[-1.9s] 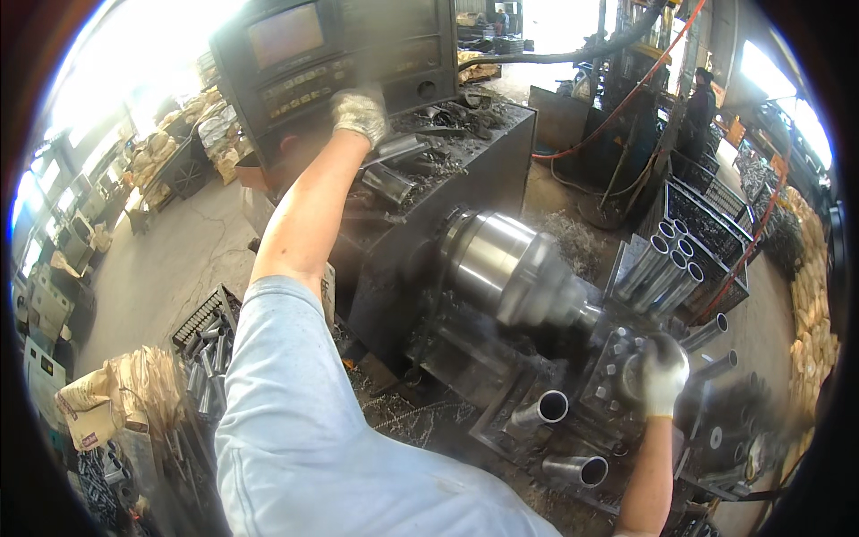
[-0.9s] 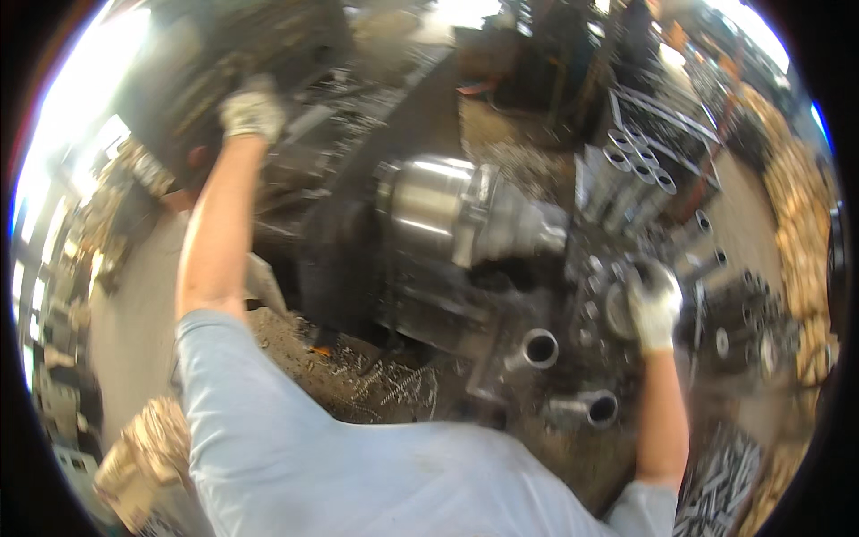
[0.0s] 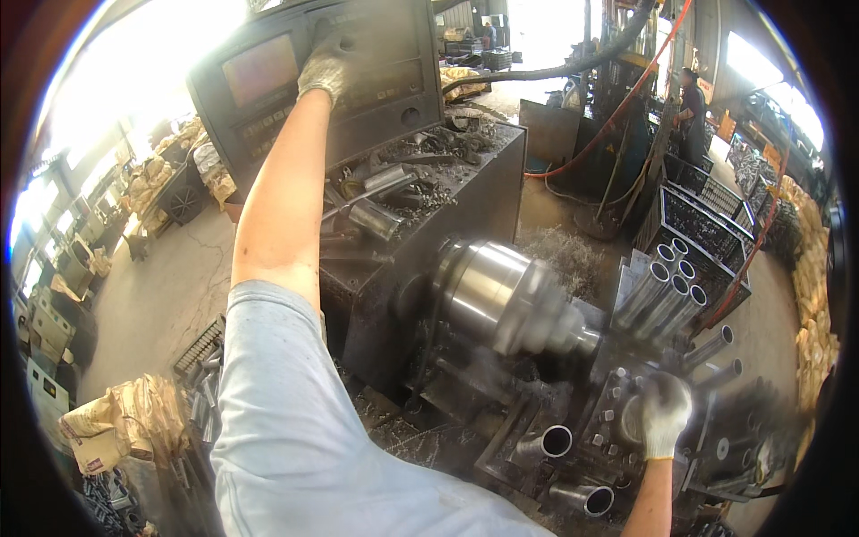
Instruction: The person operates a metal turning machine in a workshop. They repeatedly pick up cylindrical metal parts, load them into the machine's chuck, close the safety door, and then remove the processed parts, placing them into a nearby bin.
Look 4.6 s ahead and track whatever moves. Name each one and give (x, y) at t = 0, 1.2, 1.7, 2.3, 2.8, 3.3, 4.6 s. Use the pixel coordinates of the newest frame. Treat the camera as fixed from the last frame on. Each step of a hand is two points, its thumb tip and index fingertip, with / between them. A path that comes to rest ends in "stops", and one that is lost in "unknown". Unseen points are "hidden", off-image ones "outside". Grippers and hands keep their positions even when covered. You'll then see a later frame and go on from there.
left hand: (368, 43)/(346, 38) (307, 167)/(289, 154) (315, 129)/(298, 119) (354, 83)/(331, 72) (297, 162)/(284, 147) (354, 410)/(364, 415) (509, 280)/(503, 254)
right hand: (654, 384)/(657, 379) (654, 380)/(657, 375) (656, 381)/(658, 375) (657, 382)/(658, 378) (660, 379)/(662, 374) (653, 378)/(656, 373) (598, 342)/(610, 310)

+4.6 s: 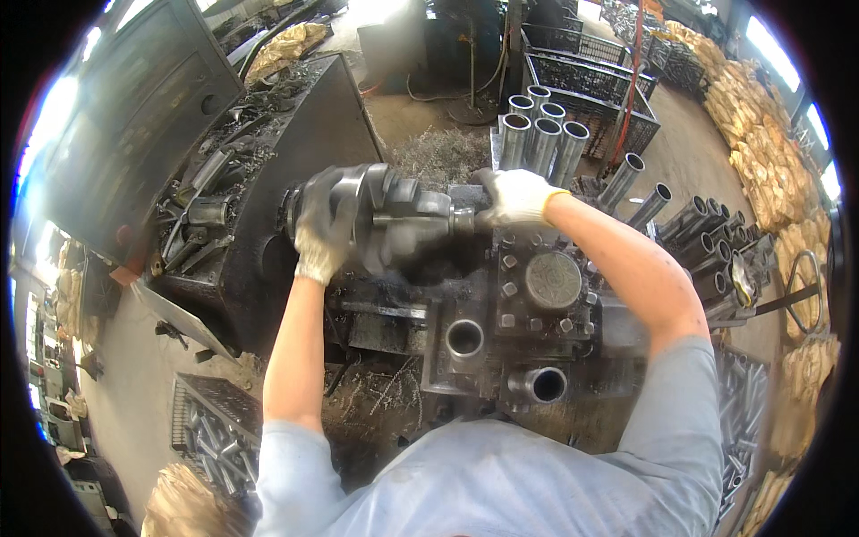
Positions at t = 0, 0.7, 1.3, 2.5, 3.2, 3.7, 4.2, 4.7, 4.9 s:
flared steel tube: (464, 220) (476, 214) (411, 391) (706, 359) (687, 292) (687, 294) (702, 310) (699, 299) (697, 294)
steel half sleeve: hidden hidden (417, 394) (377, 399) (373, 415) (375, 419) (363, 421) stops
left hand: (351, 199)/(337, 178) (380, 179)/(363, 160) (416, 400)/(432, 370) (357, 365)/(379, 374) (353, 386)/(369, 390) (356, 389)/(375, 392) (350, 392)/(363, 402) (345, 393)/(359, 402) (352, 395)/(367, 404)
right hand: (481, 218)/(484, 182) (503, 235)/(507, 218) (434, 428)/(456, 367) (689, 355)/(704, 340) (671, 278)/(686, 270) (674, 285)/(689, 277) (691, 301)/(705, 298) (685, 294)/(693, 303) (682, 290)/(693, 298)

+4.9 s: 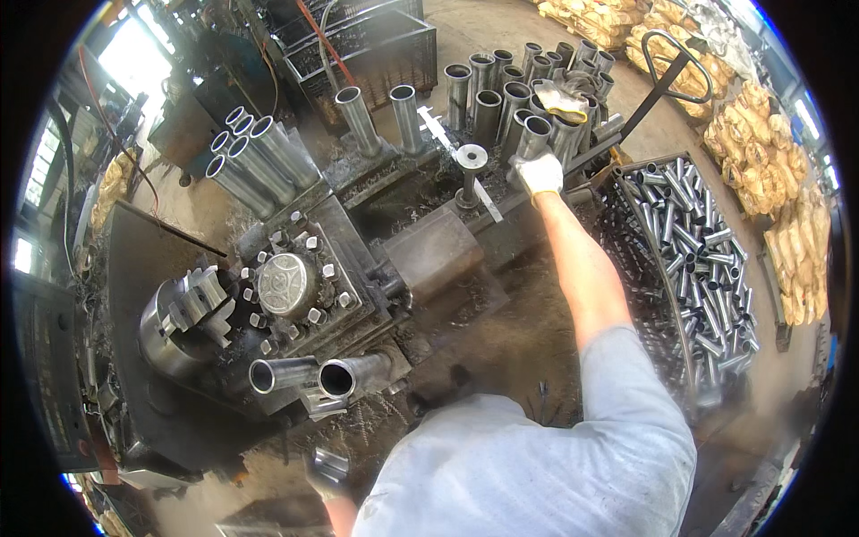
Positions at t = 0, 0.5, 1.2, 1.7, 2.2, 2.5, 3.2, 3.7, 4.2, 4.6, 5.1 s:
flared steel tube: (529, 150) (527, 147) (534, 151) (522, 146) (519, 136) (520, 139) (513, 138) (511, 138) hidden hidden hidden
flared steel tube: (283, 373) (283, 373) (283, 373) (283, 373) (283, 373) (283, 373) (283, 373) (283, 373) (283, 373) (269, 374) (248, 406)
steel half sleeve: (330, 466) (330, 457) (327, 461) (326, 459) (323, 456) (325, 457) (324, 462) (326, 471) (308, 460) (286, 439) (242, 411)
left hand: (300, 452)/(317, 451) (300, 441)/(316, 442) (300, 446)/(313, 444) (297, 444)/(310, 444) (295, 440)/(308, 436) (296, 443)/(308, 436) (299, 449)/(312, 441) (297, 458)/(309, 456) (276, 458)/(288, 438) (271, 441)/(270, 408) (236, 397)/(226, 384)
right hand: (512, 158)/(535, 156) (510, 156)/(528, 158) (516, 164)/(535, 168) (502, 159)/(525, 160) (500, 153)/(524, 151) (502, 153)/(527, 152) (497, 156)/(517, 157) (517, 181)/(533, 171) (249, 199)/(246, 174) (274, 375)/(256, 359) (263, 426)/(240, 399)

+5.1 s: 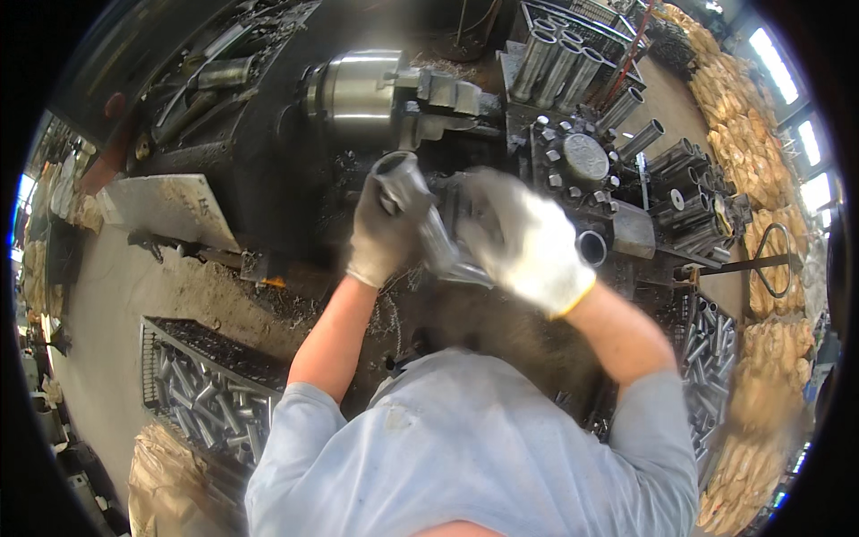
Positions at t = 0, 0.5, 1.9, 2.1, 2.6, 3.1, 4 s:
flared steel tube: (417, 212) (395, 244) (486, 106) (485, 106) (491, 111) stops
flared steel tube: (585, 250) (585, 250) (585, 250) (585, 250) (585, 250) (585, 250) (562, 259)
steel half sleeve: (401, 212) (380, 245) hidden hidden hidden hidden hidden
steel half sleeve: (466, 273) (466, 244) hidden hidden hidden hidden hidden
left hand: (420, 193)/(409, 176) (350, 196)/(397, 199) (263, 301)/(286, 297) (246, 310)/(263, 312) (248, 310)/(247, 310) (180, 78)/(150, 59) (384, 440)/(381, 440)
right hand: (468, 238)/(471, 196) (477, 251)/(471, 248) (496, 130)/(504, 125) (487, 128)/(486, 119) (581, 167)/(584, 162) (661, 205)/(661, 197) (541, 272)/(550, 244)

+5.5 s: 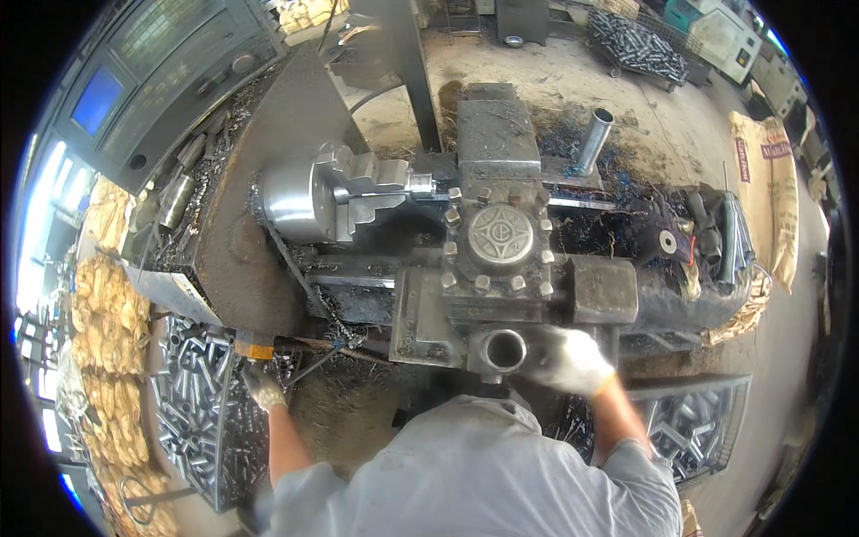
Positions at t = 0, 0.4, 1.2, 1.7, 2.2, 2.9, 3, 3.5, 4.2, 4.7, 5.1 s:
flared steel tube: (502, 353) (502, 353) (502, 353) (502, 353) (502, 353) (502, 353) (502, 353) (503, 346) (333, 324) (313, 189) (442, 168)
flared steel tube: (421, 187) (421, 187) (424, 184) (451, 175) (379, 341) (561, 437) (608, 446) hidden hidden hidden hidden
steel half sleeve: hidden hidden hidden hidden hidden hidden hidden hidden hidden (375, 201) (474, 175)
steel half sleeve: hidden hidden hidden hidden hidden hidden hidden hidden hidden (383, 186) (472, 162)
steel half sleeve: hidden hidden hidden hidden (397, 344) (368, 346) (366, 350) (400, 368) (345, 322) hidden hidden
steel half sleeve: hidden hidden hidden hidden (406, 336) (433, 345) (433, 345) (433, 345) (428, 313) hidden hidden
left hand: (250, 365)/(244, 364) (312, 349)/(317, 345) (320, 187)/(304, 154) (334, 183)/(313, 154) (392, 320)/(407, 291) (360, 310)/(380, 315) (360, 310)/(386, 323) (395, 337)/(425, 339) (332, 291)/(366, 297) (303, 277)/(316, 242) (293, 366)/(297, 360)
right hand: (520, 365)/(523, 330) (493, 173)/(490, 160) (443, 199)/(447, 183) (497, 175)/(497, 159) (401, 346)/(409, 339) (552, 467)/(555, 460) (587, 463)/(589, 464) (487, 358)/(524, 314) (421, 322)/(435, 305) (393, 225)/(384, 167) (498, 181)/(489, 158)

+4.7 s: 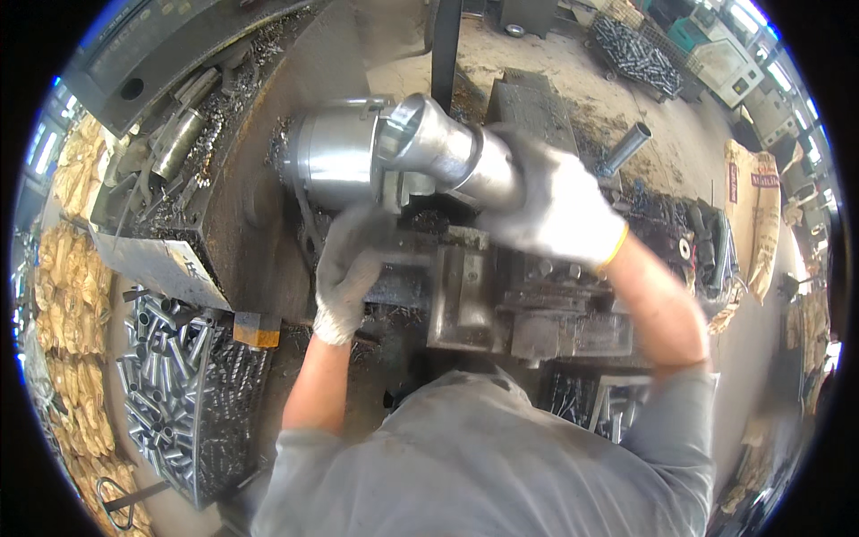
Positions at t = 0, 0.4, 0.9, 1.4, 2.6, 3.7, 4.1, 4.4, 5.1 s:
flared steel tube: (450, 152) (506, 152) (481, 161) (486, 151) hidden hidden hidden hidden hidden
steel half sleeve: (475, 179) (522, 163) hidden hidden hidden hidden hidden hidden hidden
steel half sleeve: (489, 164) (522, 150) hidden hidden hidden hidden hidden hidden hidden
left hand: (364, 257)/(369, 214) (297, 355)/(299, 347) (247, 358)/(263, 352) (252, 347)/(263, 345) (354, 453)/(350, 452) outside (432, 530)/(436, 529) outside/(375, 535) (261, 504)/(271, 503)
right hand: (497, 209)/(489, 143) (549, 173)/(538, 148) (494, 187)/(488, 163) (496, 162)/(487, 132) (422, 394)/(409, 382) (320, 433)/(319, 424) (293, 483)/(295, 475) (210, 431)/(209, 421) (178, 363)/(178, 358)

